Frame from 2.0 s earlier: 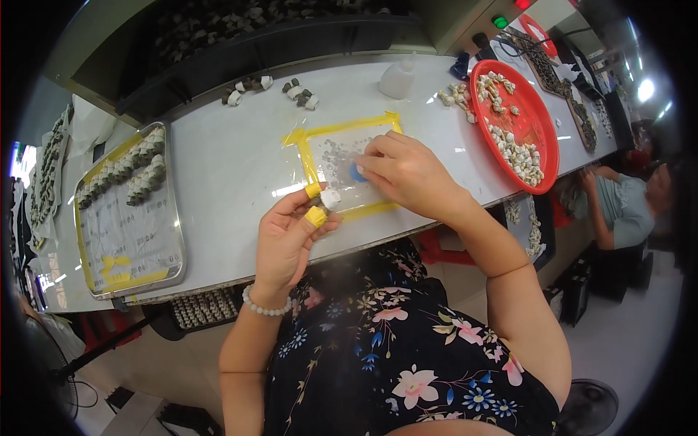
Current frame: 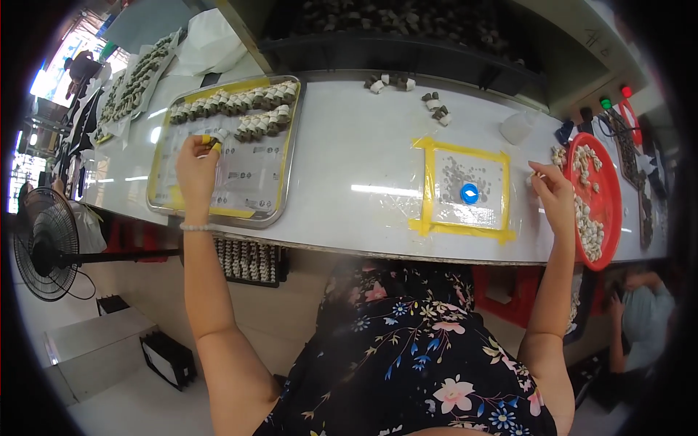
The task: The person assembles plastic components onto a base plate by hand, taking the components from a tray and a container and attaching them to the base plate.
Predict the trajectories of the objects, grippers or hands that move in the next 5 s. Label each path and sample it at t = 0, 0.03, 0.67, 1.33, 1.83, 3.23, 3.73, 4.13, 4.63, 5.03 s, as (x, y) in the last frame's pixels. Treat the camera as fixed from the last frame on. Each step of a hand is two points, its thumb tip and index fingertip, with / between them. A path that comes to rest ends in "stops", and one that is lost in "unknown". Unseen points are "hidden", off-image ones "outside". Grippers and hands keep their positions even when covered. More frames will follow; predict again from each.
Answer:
white and dark figurine base: (216, 138) (218, 136) hidden hidden (233, 127) stops
white and gold figurine top: (222, 132) (225, 130) hidden hidden (234, 117) stops
white and dark figurine base: (374, 85) (374, 85) (374, 85) (364, 135) (418, 189) (402, 193) (196, 144) (220, 129) stops
white and gold figurine top: (531, 179) (529, 182) (517, 190) (479, 194) (471, 192) (423, 190) (200, 136) (220, 120) (224, 120) (227, 120)
white and gold figurine top: hidden hidden hidden hidden hidden hidden (539, 160) (532, 177) (528, 182) (528, 186)
left hand: (210, 148)/(202, 140) (215, 145)/(207, 136) (304, 114)/(302, 92) (366, 143)/(362, 125) (413, 189)/(420, 174) (390, 204)/(389, 179) (195, 152)/(186, 142) (219, 135)/(216, 120) (209, 140)/(217, 121) (219, 133)/(219, 119)
right hand: (535, 179)/(532, 165) (531, 182)/(529, 168) (518, 200)/(521, 186) (484, 202)/(481, 187) (479, 200)/(472, 186) (527, 174)/(526, 157) (549, 167)/(545, 154) (537, 184)/(540, 172) (530, 190)/(534, 177) (530, 195)/(533, 181)

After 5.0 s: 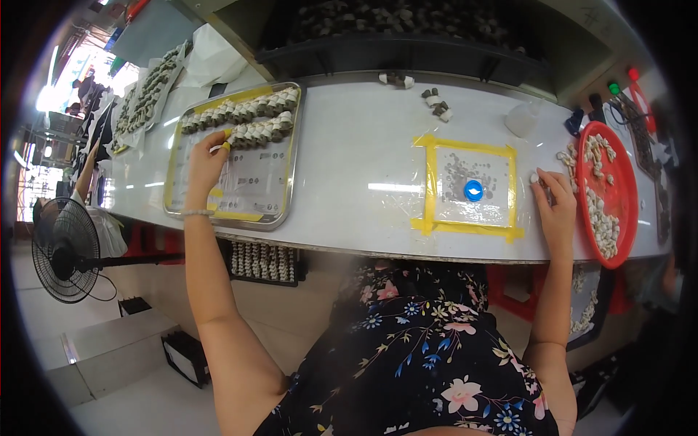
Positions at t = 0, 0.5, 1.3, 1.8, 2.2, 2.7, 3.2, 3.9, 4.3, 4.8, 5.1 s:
white and dark figurine base: hidden hidden hidden hidden (386, 199) (356, 210) (358, 208) (443, 207) (446, 208) (443, 211) (442, 214)
white and gold figurine top: (534, 178) (529, 173) (527, 173) (528, 183) (511, 192) (475, 189) (474, 188) (481, 188) (467, 200) (461, 207) (468, 212)
left hand: (225, 146)/(224, 132) (225, 136)/(220, 120) (427, 119)/(425, 89) (397, 166)/(400, 143) (386, 214)/(384, 191) (374, 217)/(371, 189) (361, 217)/(356, 190) (438, 220)/(439, 195) (435, 216)/(440, 195) (433, 221)/(438, 203) (429, 223)/(431, 200)
right hand: (537, 187)/(539, 172) (530, 184)/(533, 168) (526, 183)/(528, 169) (531, 194)/(533, 177) (514, 202)/(514, 182) (477, 198)/(474, 184) (480, 196)/(480, 187) (484, 198)/(480, 178) (470, 212)/(465, 191) (460, 220)/(456, 199) (533, 196)/(540, 169)

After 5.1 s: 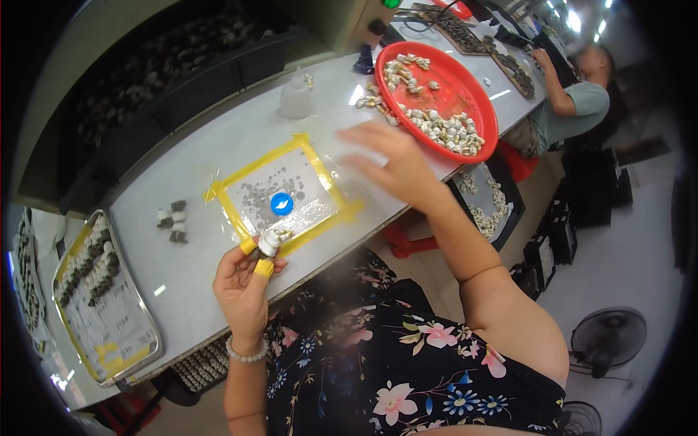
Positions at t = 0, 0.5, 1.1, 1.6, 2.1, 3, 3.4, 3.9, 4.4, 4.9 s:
white and dark figurine base: (266, 247) (266, 248) (265, 248) (271, 242) (96, 325) (88, 304) stops
white and gold figurine top: (277, 237) (286, 236) (289, 240) (295, 236) (91, 317) (86, 299) (84, 291) stops
red plastic basin: (436, 101) (435, 100) (445, 93) (460, 110) (445, 101) stops
handful of white and gold figurine tops: hidden hidden hidden hidden hidden hidden (423, 103) (426, 101) (361, 121) (358, 120)
white and dark figurine base: hidden hidden hidden hidden hidden hidden hidden hidden (199, 250) (233, 247)
white and dark figurine base: hidden hidden hidden hidden hidden hidden hidden hidden (191, 268) (232, 270)
white and dark figurine base: hidden hidden hidden hidden hidden hidden hidden hidden (205, 275) (245, 274)
left hand: (264, 261)/(254, 238) (261, 263)/(250, 239) (257, 261)/(248, 238) (263, 260)/(253, 235) (103, 333)/(92, 326) (93, 307)/(83, 300) (173, 259)/(147, 223) (181, 211)/(178, 194) (180, 245)/(200, 222) (207, 240)/(233, 226)
right hand: (351, 162)/(342, 133) (484, 116)/(508, 105) (512, 105)/(516, 87) (508, 139)/(509, 126) (434, 137)/(446, 104) (438, 114)/(441, 102) (418, 110)/(427, 91) (419, 107)/(422, 97) (356, 129)/(355, 109) (357, 130)/(350, 116)

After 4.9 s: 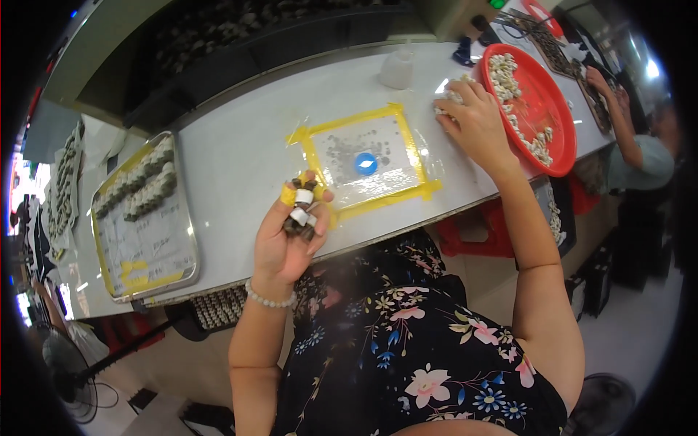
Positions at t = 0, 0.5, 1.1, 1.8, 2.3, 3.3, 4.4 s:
white and dark figurine base: (304, 195) (310, 202) (319, 199) (294, 188) (307, 195) (333, 194) (130, 246)
white and gold figurine top: hidden (401, 144) (395, 150) (394, 140) (365, 162) (349, 175) (132, 232)
white and dark figurine base: (297, 217) (300, 232) (301, 238) (293, 226) (305, 227) (309, 214) hidden
white and dark figurine base: (309, 225) (311, 228) (314, 235) (293, 242) (303, 240) hidden hidden
left hand: (279, 182)/(309, 176) (288, 197)/(304, 185) (306, 208)/(318, 178) (274, 194)/(298, 180) (289, 193)/(311, 188) (325, 203)/(325, 190) (133, 256)/(125, 253)
right hand: (445, 115)/(442, 100) (409, 153)/(405, 138) (406, 158)/(399, 140) (409, 147)/(402, 135) (381, 170)/(370, 157) (366, 185)/(352, 166) (479, 149)/(481, 131)

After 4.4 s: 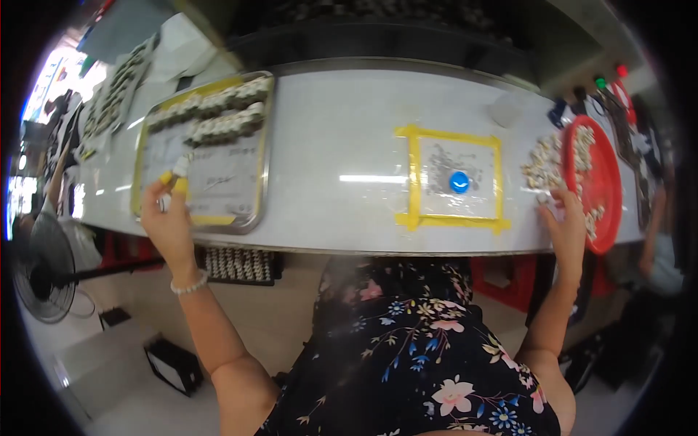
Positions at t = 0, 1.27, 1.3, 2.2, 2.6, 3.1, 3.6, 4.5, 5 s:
white and dark figurine base: (179, 170) (189, 138) stops
white and gold figurine top: (187, 157) (191, 129) stops
white and dark figurine base: hidden (392, 189) (398, 192) (427, 199) (426, 200) (419, 198) (439, 199) (450, 216) (464, 229)
white and gold figurine top: hidden (471, 181) (471, 180) (484, 177) (481, 178) (480, 173) (483, 181) (467, 210) (477, 223)
white and dark figurine base: hidden (356, 220) (360, 222) (383, 235) (383, 234) (383, 233) (400, 235) stops
left hand: (180, 182)/(171, 175) (363, 187)/(375, 169) (372, 191)/(383, 170) (394, 202)/(409, 192) (396, 209)/(410, 198) (388, 188)/(410, 190) (415, 205)/(423, 187) (428, 231)/(416, 200) (430, 239)/(428, 211)
right hand: (545, 204)/(552, 190) (475, 191)/(469, 177) (474, 191)/(469, 177) (475, 188)/(470, 172) (473, 189)/(469, 175) (474, 187)/(468, 170) (472, 196)/(464, 177) (459, 224)/(449, 203) (457, 234)/(446, 216)

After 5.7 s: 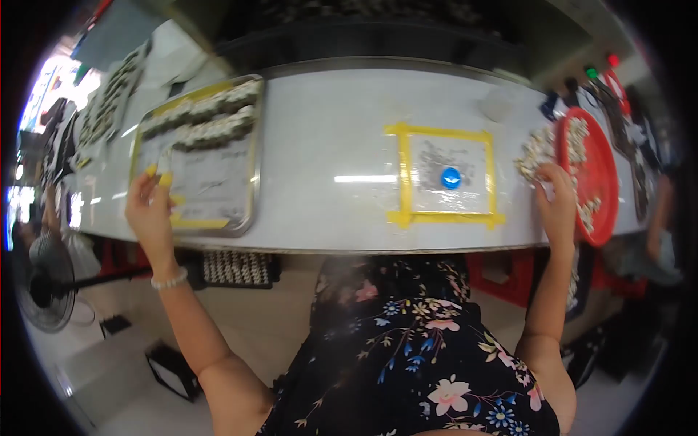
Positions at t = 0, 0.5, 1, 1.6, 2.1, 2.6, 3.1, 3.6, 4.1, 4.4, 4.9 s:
white and dark figurine base: (161, 174) (162, 150) (168, 148) (187, 146) stops
white and gold figurine top: (166, 161) (167, 141) (172, 140) (189, 136) stops
white and dark figurine base: hidden hidden hidden (409, 195) (395, 204) (386, 207) (404, 199) (422, 203) stops
white and gold figurine top: hidden (531, 177) (527, 177) (485, 192) (482, 192) (452, 176) (448, 175) (459, 179) (448, 198) (456, 179) (445, 177)
left hand: (163, 179)/(154, 172) (162, 152)/(157, 141) (143, 155)/(136, 140) (392, 200)/(405, 177) (407, 216)/(404, 186) (400, 217)/(401, 188) (396, 201)/(411, 186) (413, 210)/(411, 189) stops
right hand: (542, 185)/(543, 172) (531, 186)/(536, 170) (533, 185)/(533, 168) (484, 203)/(483, 182) (484, 201)/(486, 184) (458, 186)/(457, 171) (454, 186)/(452, 175) (461, 187)/(457, 171) (451, 209)/(445, 187) (460, 191)/(457, 173) (451, 186)/(449, 175)

